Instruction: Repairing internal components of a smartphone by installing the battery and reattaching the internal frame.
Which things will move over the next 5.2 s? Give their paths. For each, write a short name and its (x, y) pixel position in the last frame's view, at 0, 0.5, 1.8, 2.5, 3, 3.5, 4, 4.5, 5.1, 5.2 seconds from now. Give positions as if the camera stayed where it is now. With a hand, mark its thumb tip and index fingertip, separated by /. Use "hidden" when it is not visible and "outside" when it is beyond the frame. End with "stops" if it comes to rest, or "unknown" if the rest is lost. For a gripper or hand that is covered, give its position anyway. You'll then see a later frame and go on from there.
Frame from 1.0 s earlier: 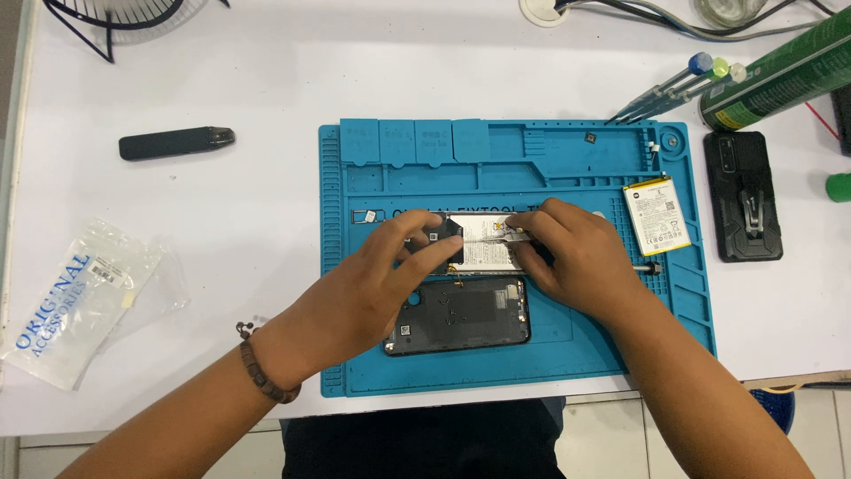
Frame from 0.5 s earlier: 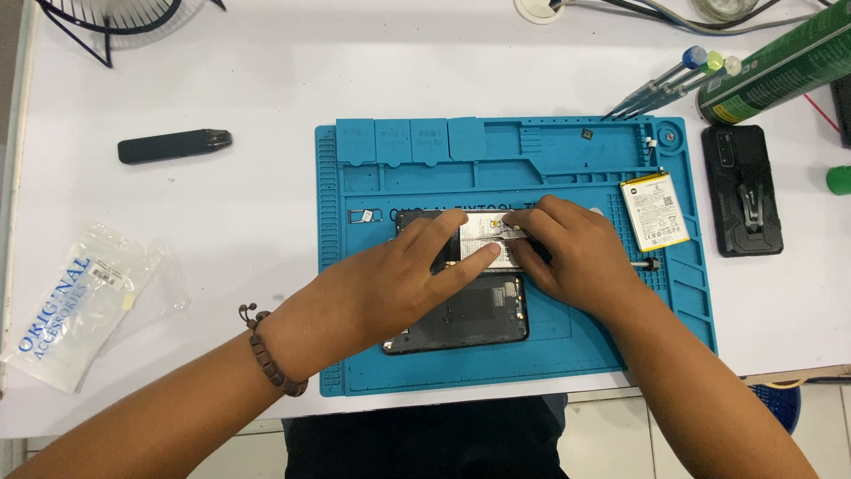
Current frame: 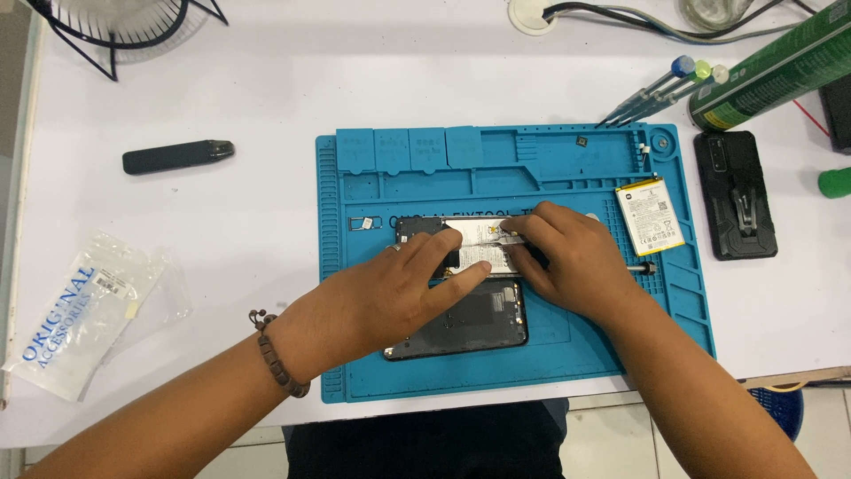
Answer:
curved metal tweezers: (508, 239) (508, 241) (509, 242) (509, 243) (507, 238) (434, 263) stops
left hand: (404, 292)/(483, 269) (407, 302)/(451, 278) (398, 285)/(413, 279) (407, 284)/(413, 271) (397, 269)/(409, 243) (398, 281)/(407, 250) stops
right hand: (510, 248)/(507, 226) (509, 248)/(508, 226) (518, 244)/(508, 226) (518, 244)/(509, 225) (515, 242)/(508, 226) (440, 258)/(442, 250) (431, 260)/(436, 256) (431, 259)/(433, 250) stops

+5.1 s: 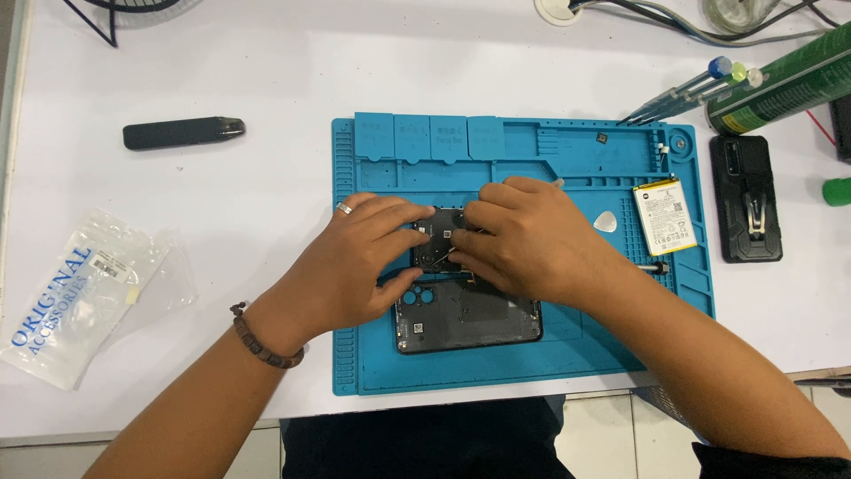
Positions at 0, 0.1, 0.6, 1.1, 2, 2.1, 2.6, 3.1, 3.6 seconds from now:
curved metal tweezers: (451, 253) (451, 253) (448, 255) (474, 242) (514, 219) stops
left hand: (421, 273)/(425, 245) (421, 274)/(425, 244) (420, 275)/(428, 245) (425, 273)/(430, 262) (433, 273)/(431, 269) (433, 272)/(432, 266) (426, 272)/(426, 268) stops
right hand: (455, 250)/(457, 240) (455, 250)/(457, 241) (454, 249)/(455, 243) (477, 242)/(482, 231) (518, 222)/(515, 208) stops

